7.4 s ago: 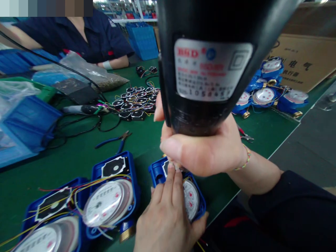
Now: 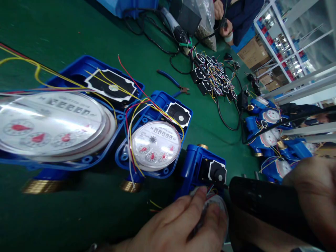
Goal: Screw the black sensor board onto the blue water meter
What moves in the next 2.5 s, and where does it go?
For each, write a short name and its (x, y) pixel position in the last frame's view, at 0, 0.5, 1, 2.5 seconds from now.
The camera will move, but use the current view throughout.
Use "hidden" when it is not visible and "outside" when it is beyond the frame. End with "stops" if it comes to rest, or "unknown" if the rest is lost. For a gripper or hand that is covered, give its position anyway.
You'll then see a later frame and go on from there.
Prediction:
black electric screwdriver: hidden hidden outside (247, 92)
blue water meter with black sensor board: hidden (205, 193) (207, 195) (213, 201)

